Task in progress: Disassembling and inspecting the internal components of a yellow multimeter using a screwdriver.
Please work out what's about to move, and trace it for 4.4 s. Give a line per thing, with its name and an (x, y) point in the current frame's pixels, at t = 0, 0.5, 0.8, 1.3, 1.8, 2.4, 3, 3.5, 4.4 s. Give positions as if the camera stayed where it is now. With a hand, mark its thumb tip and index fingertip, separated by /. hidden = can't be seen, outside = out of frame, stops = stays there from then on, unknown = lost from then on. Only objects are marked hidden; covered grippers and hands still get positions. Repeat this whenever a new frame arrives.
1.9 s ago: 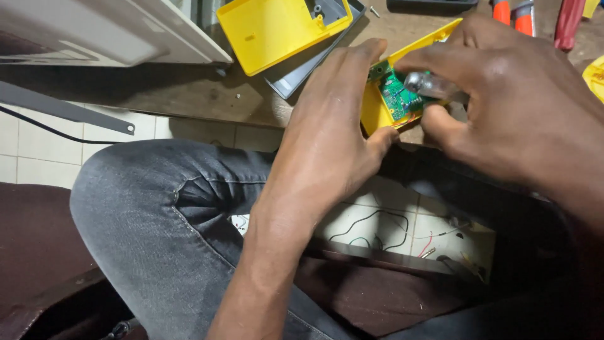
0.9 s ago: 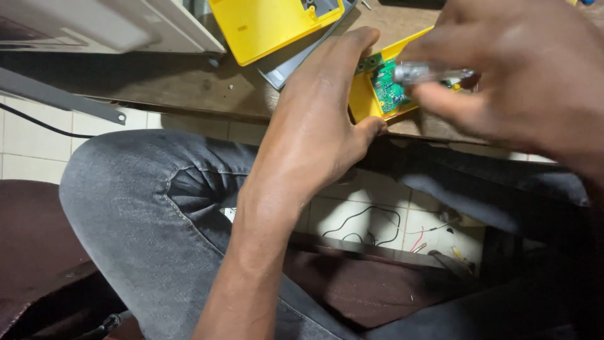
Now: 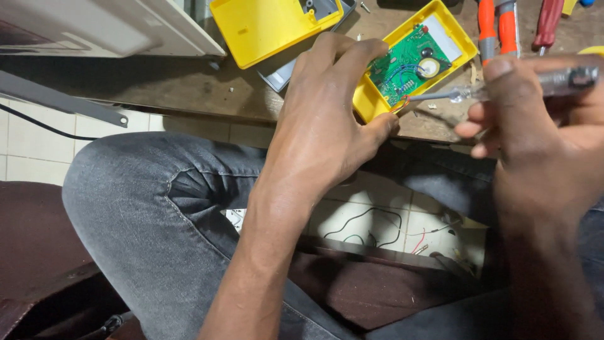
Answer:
clear-handled tester screwdriver: (491, 91) (489, 112) (484, 112) (543, 118) (501, 37) (508, 40) (498, 36) (510, 21) (538, 76)
green circuit board: (408, 66) (414, 62) (414, 65) (416, 63) (406, 69) (415, 73) (407, 72) (419, 61) (432, 92)
yellow multimeter front casing: (413, 64) (421, 62) (421, 59) (420, 59) (411, 61) (415, 68) (412, 61) (420, 55) (435, 41)
left hand: (389, 120)/(383, 47) (393, 119)/(389, 36) (396, 117)/(394, 41) (393, 98)/(392, 52) (385, 130)/(383, 55) (384, 130)/(385, 56) (387, 126)/(380, 43) (397, 115)/(395, 51) (377, 120)/(384, 89)
right hand: (503, 58)/(508, 73) (514, 97)/(487, 108) (517, 103)/(485, 104) (576, 62)/(564, 91) (439, 45)/(444, 64) (444, 53)/(448, 59) (440, 43)/(441, 50) (458, 38)/(454, 32) (476, 94)/(468, 89)

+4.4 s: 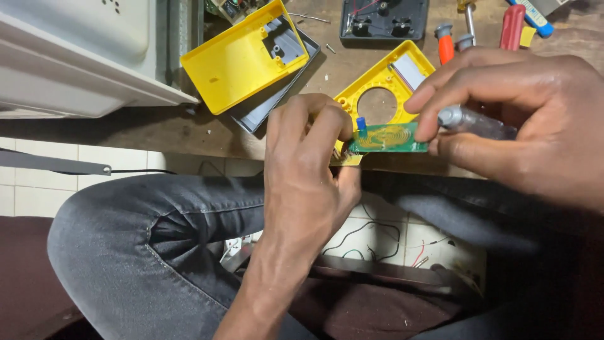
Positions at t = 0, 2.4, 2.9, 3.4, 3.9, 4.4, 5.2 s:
clear-handled tester screwdriver: (483, 125) hidden outside outside (542, 101) (472, 108) (450, 111)
green circuit board: (387, 139) (383, 157) (378, 158) (378, 161) (373, 163) (371, 171) (368, 175)
yellow multimeter front casing: (385, 93) (397, 102) (393, 106) (387, 110) (381, 113) (384, 125) (390, 131)
round yellow selector dial: (559, 107) (559, 107) (559, 107) (552, 103) (467, 128) (411, 136) (400, 137)
left hand: (339, 164)/(340, 140) (353, 177)/(353, 156) (345, 173)/(358, 122) (333, 170)/(341, 163) (327, 173)/(334, 169) (322, 172)/(334, 175) (326, 175)/(329, 176)

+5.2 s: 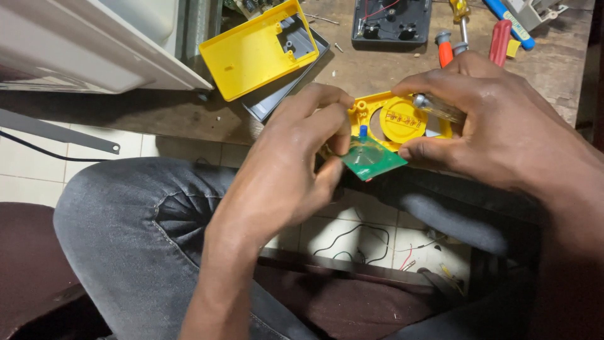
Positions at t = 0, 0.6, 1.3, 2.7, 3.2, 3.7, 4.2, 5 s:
clear-handled tester screwdriver: (444, 110) (440, 107) (439, 108) (437, 110) (430, 116) (428, 114) (447, 107) (459, 100)
green circuit board: (371, 159) (371, 185) (385, 169) (375, 170) (372, 169) (373, 169) (372, 170) (363, 171)
yellow multimeter front casing: (393, 119) (386, 121) (388, 125) (375, 128) stops
round yellow selector dial: (403, 120) (397, 115) (397, 115) (382, 123) (379, 125) (378, 127) (373, 127) (394, 121)
left hand: (332, 159)/(336, 157) (325, 189)/(331, 188) (357, 170)/(353, 116) (345, 169)/(355, 117) (349, 166)/(348, 120) (353, 167)/(348, 124) (339, 165)/(347, 120) (321, 157)/(339, 127)
right hand: (412, 152)/(395, 90) (404, 145)/(396, 85) (406, 145)/(397, 84) (386, 146)/(407, 91) (380, 150)/(408, 94) (379, 148)/(408, 96) (394, 133)/(411, 90) (408, 141)/(426, 82)

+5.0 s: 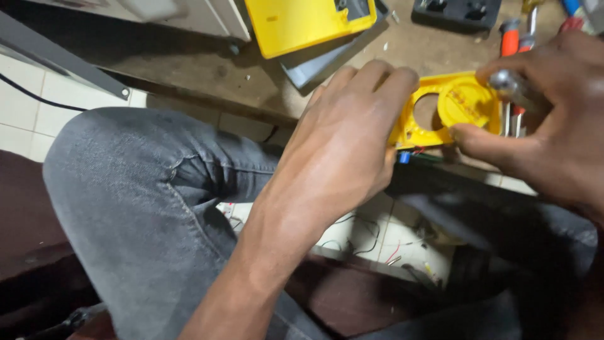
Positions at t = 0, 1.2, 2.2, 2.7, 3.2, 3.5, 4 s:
clear-handled tester screwdriver: (524, 94) (493, 102) (484, 108) (482, 107) (485, 110) (484, 111) (480, 112)
round yellow selector dial: (465, 106) (442, 108) stops
left hand: (371, 136)/(402, 104) (383, 144)/(416, 72) (388, 143)/(414, 82) (391, 144)/(413, 85) (389, 144)/(412, 82) (390, 144)/(416, 80) (390, 144)/(418, 86)
right hand: (455, 132)/(487, 70) (438, 128)/(460, 78) (435, 130)/(460, 77) (432, 131)/(463, 78) (437, 129)/(459, 79) (433, 133)/(459, 82) (433, 132)/(458, 85)

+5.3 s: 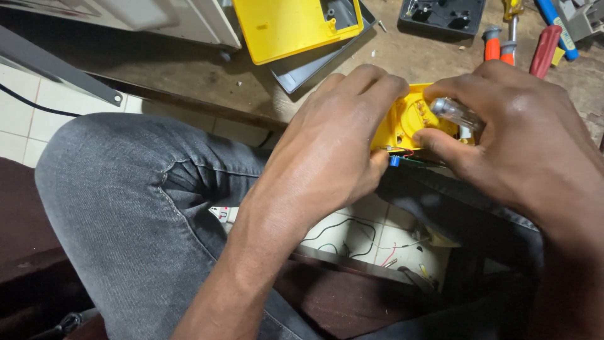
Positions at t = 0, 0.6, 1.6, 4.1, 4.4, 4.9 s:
clear-handled tester screwdriver: (462, 115) (457, 112) (471, 113) outside (575, 62) outside
green circuit board: (412, 161) (414, 160) (415, 161) outside outside (470, 92)
yellow multimeter front casing: (421, 117) (422, 117) (425, 119) hidden hidden outside
round yellow selector dial: (424, 115) (424, 113) (425, 121) hidden hidden outside
left hand: (376, 153)/(403, 95) (380, 148)/(402, 91) (365, 157)/(436, 88) outside (437, 2)/outside (421, 56)/outside
right hand: (424, 132)/(427, 90) (416, 128)/(443, 90) (432, 136)/(437, 87) outside outside outside

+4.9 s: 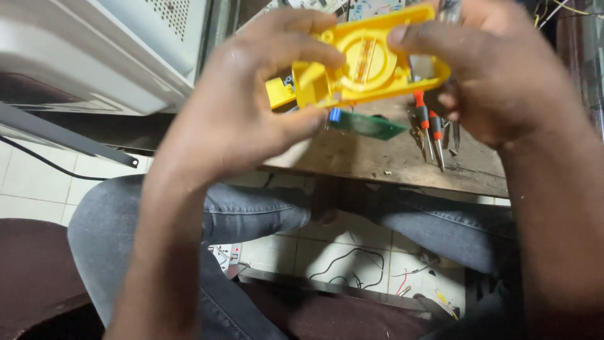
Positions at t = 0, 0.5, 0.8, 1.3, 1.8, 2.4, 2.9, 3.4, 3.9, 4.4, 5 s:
clear-handled tester screwdriver: (451, 19) (419, 77) (427, 79) (427, 83) (425, 82) (430, 69) (427, 67) (419, 71) (416, 81) (414, 82) (421, 71)
green circuit board: (366, 124) (355, 153) (359, 155) (354, 150) (353, 149) (362, 154) (368, 168) (370, 178) (371, 170) stops
yellow multimeter front casing: (368, 59) (352, 105) (359, 106) (357, 101) (356, 102) (363, 102) (364, 114) (363, 125) (359, 124) (359, 125) (357, 117)
round yellow selector dial: (364, 61) (348, 106) (356, 108) (354, 105) (354, 105) (359, 106) (361, 118) (359, 129) (359, 126) (357, 128) (354, 120)
left hand: (320, 107)/(343, 64) (316, 150)/(328, 105) (323, 151)/(333, 106) (320, 149)/(332, 104) (321, 148)/(331, 110) (325, 158)/(321, 66) (287, 70)/(343, 89) (310, 86)/(357, 102) (326, 94)/(354, 100) (337, 108)/(358, 117) (312, 83)/(351, 98)
right hand: (396, 41)/(407, 44) (371, 91)/(373, 66) (380, 98)/(380, 67) (372, 105)/(377, 60) (371, 102)/(378, 60) (396, 74)/(387, 61) (397, 81)/(386, 62) (388, 88)/(374, 74) (374, 97)/(370, 72) (371, 99)/(370, 74) (382, 77)/(381, 68)

